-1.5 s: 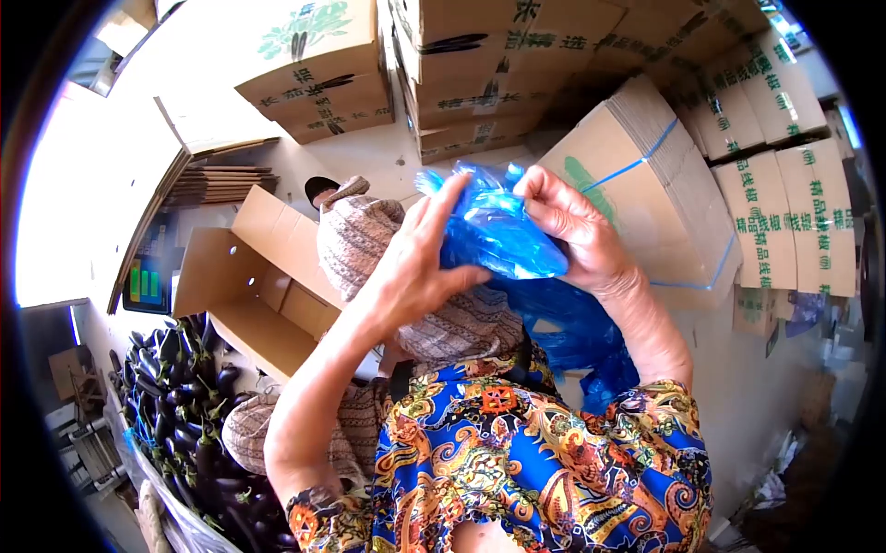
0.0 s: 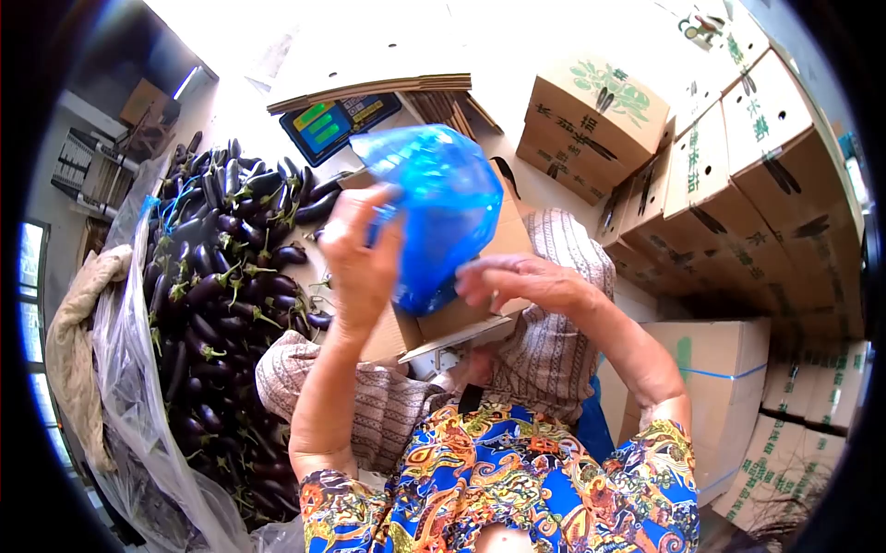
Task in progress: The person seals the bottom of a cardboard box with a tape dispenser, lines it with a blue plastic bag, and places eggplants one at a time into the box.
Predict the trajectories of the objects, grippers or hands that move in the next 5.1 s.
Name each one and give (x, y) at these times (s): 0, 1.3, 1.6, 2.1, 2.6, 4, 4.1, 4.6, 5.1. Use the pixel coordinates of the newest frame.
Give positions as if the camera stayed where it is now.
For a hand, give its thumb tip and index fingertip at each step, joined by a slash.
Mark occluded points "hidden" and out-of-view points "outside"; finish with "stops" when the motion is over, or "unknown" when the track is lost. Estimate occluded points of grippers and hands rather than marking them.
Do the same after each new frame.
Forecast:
blue plastic bag: (436, 207) (446, 260) (447, 268) (437, 244) (443, 251) (443, 306) (421, 303) (403, 224) (419, 231)
left hand: (400, 214)/(395, 191) (449, 259)/(437, 250) (396, 247)/(397, 251) (434, 258)/(427, 253) (437, 275)/(433, 258) (319, 331)/(327, 330) (299, 270)/(307, 280) (315, 170)/(314, 174) (335, 214)/(332, 215)
right hand: (484, 273)/(460, 276) (475, 236)/(457, 228) (495, 214)/(482, 212) (447, 237)/(434, 232) (467, 213)/(454, 203) (560, 209)/(552, 222) (539, 210)/(540, 224) (468, 124)/(469, 124) (491, 156)/(495, 157)

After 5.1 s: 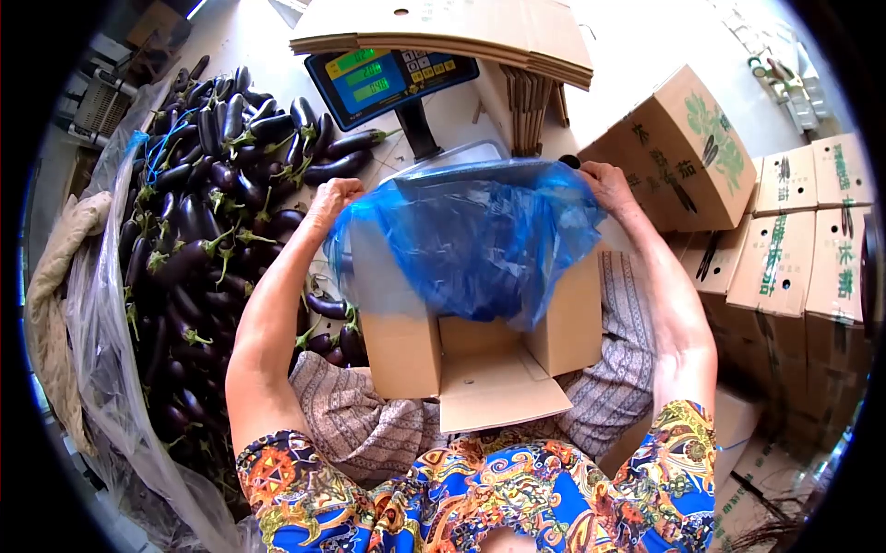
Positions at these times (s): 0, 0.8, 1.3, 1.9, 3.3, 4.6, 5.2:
blue plastic bag: (471, 242) (484, 256) (510, 310) (482, 291) (468, 302) (474, 286) (484, 284)
left hand: (365, 196)/(359, 195) (457, 331)/(475, 267) (450, 420)/(448, 418) (437, 438)/(447, 421) (378, 355)/(379, 358) (330, 298)/(331, 288) (458, 232)/(464, 220)
right hand: (575, 172)/(577, 171) (621, 273)/(620, 275) (661, 327)/(666, 324) (611, 325)/(604, 305) (591, 327)/(607, 289) (473, 297)/(472, 287) (490, 368)/(492, 362)

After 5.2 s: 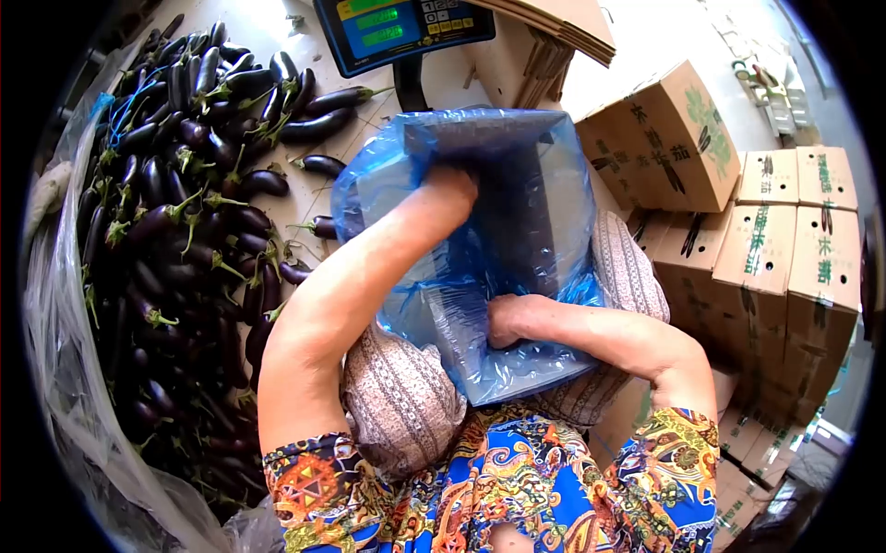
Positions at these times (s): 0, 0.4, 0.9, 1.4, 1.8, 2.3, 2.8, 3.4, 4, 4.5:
blue plastic bag: (485, 249) (490, 254) (491, 216) (489, 217) (447, 232) stops
dark purple eggplant: hidden hidden (256, 339) (244, 310) (430, 227) (482, 293) (489, 289) hidden hidden hidden
dark purple eggplant: (325, 227) (325, 227) (325, 227) (325, 227) (325, 227) (325, 227) (274, 250) (399, 212) hidden hidden
left hand: (460, 193)/(465, 181) (308, 227)/(326, 181) (261, 372)/(245, 363) (263, 326)/(237, 314) (303, 230)/(294, 189) (355, 230)/(347, 208) (279, 262)/(287, 251) (400, 273)/(376, 205) (326, 234)/(305, 238) (308, 224)/(283, 216)
right hand: (488, 337)/(489, 331) (470, 268)/(471, 258) (486, 295)/(483, 276) (489, 273)/(490, 265) (413, 239)/(421, 181) (494, 313)/(469, 285) (461, 266)/(468, 248) (435, 243)/(445, 184) (471, 278)/(485, 244) (460, 272)/(475, 247)

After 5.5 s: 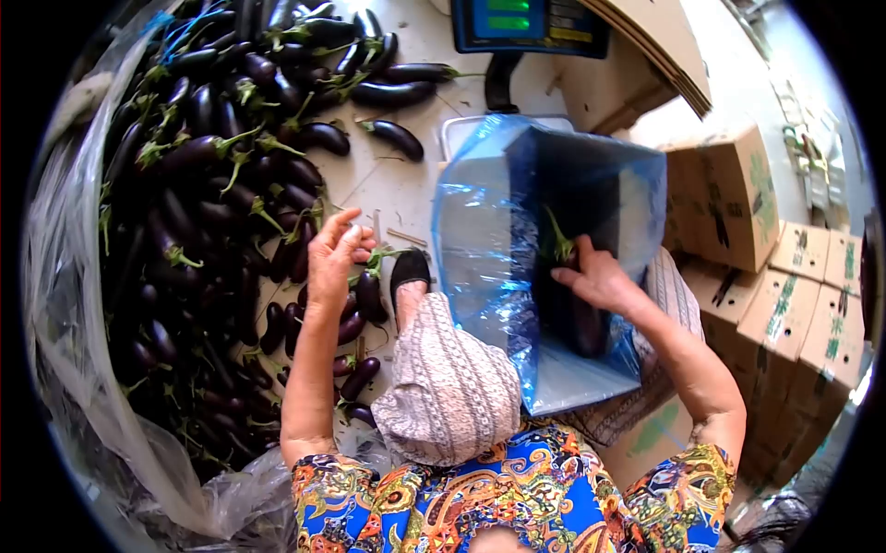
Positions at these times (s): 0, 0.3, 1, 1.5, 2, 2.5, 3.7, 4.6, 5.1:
dark purple eggplant: (291, 387) (291, 387) (291, 387) (291, 387) (292, 384) (537, 285) hidden hidden hidden
dark purple eggplant: (288, 420) (288, 420) (288, 420) (288, 420) (288, 420) (288, 420) (288, 420) (272, 355) (651, 274)
left hand: (359, 227)/(360, 210) (347, 243)/(342, 231) (254, 327)/(250, 321) (302, 414)/(294, 412) (303, 397)/(304, 377) (275, 285)/(280, 261) (308, 423)/(291, 430) (275, 388)/(282, 343) (505, 270)/(567, 231)
right hand: (554, 273)/(578, 248) (549, 270)/(551, 239) (544, 250)/(547, 225) (549, 258)/(548, 245) (536, 277)/(522, 253) (571, 357)/(584, 275) (536, 270)/(530, 260) (626, 267)/(629, 231) (648, 313)/(650, 276)

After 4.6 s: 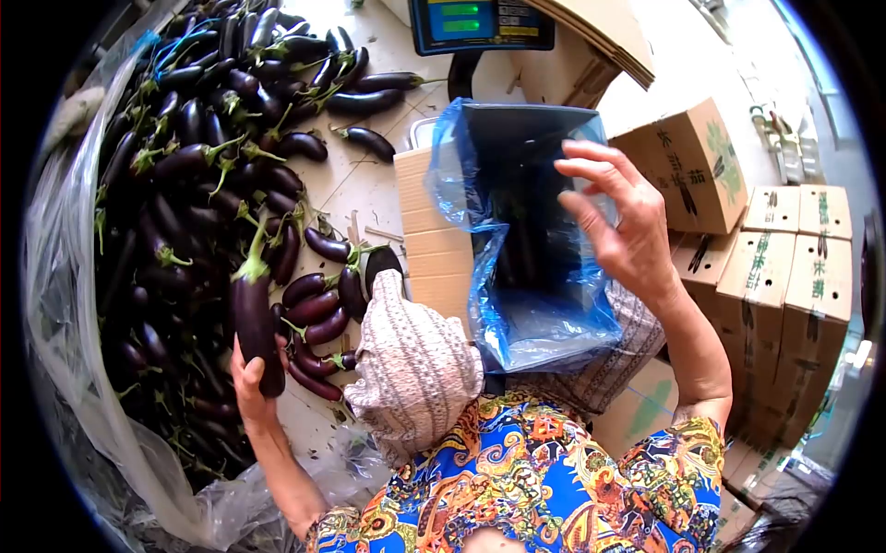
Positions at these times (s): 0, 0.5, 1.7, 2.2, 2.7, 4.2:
blue plastic bag: (526, 242) (526, 242) (498, 231) (481, 215) stops
dark purple eggplant: (255, 325) (597, 208) hidden hidden hidden hidden
left hand: (258, 360)/(265, 322) (466, 231)/(517, 188) (377, 241)/(387, 231) (390, 246)/(396, 234) (267, 304)/(263, 298) (270, 226)/(312, 194)
right hand: (568, 200)/(563, 166) (604, 251)/(607, 227) (472, 249)/(514, 190) (476, 254)/(502, 199) (478, 243)/(491, 192) (481, 148)/(469, 105)

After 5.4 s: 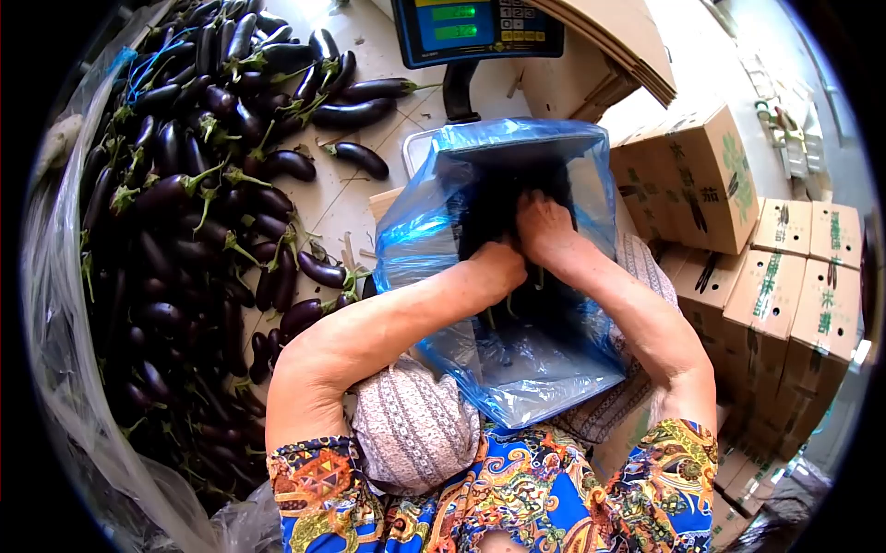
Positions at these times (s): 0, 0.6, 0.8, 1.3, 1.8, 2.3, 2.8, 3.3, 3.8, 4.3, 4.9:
reddish purple eggplant: (217, 434) (217, 434) (217, 434) (217, 434) (215, 438) (310, 437) stops
dark purple eggplant: (135, 395) (135, 395) (135, 395) (135, 395) (135, 395) (135, 395) (133, 398) (189, 412) (435, 389) (549, 308) (492, 264)
dark purple eggplant: hidden hidden (156, 321) (156, 321) (156, 321) (156, 321) (156, 321) hidden hidden hidden (306, 383)
left hand: (503, 280)/(504, 277) (473, 319)/(479, 296) (271, 330)/(264, 317) (228, 421)/(233, 441) (233, 427)/(237, 438) (240, 432)/(232, 432) (140, 394)/(146, 402) (221, 452)/(227, 429) (389, 479)/(382, 383) (340, 307)/(343, 278) (273, 396)/(274, 389)
right hand: (522, 219)/(524, 194) (520, 255)/(521, 229) (540, 263)/(527, 232) (531, 282)/(527, 254) (520, 298)/(506, 268) (523, 312)/(509, 278) (534, 321)/(519, 286) (482, 329)/(474, 310) (498, 432)/(397, 292) (526, 299)/(545, 248) (479, 295)/(497, 245)

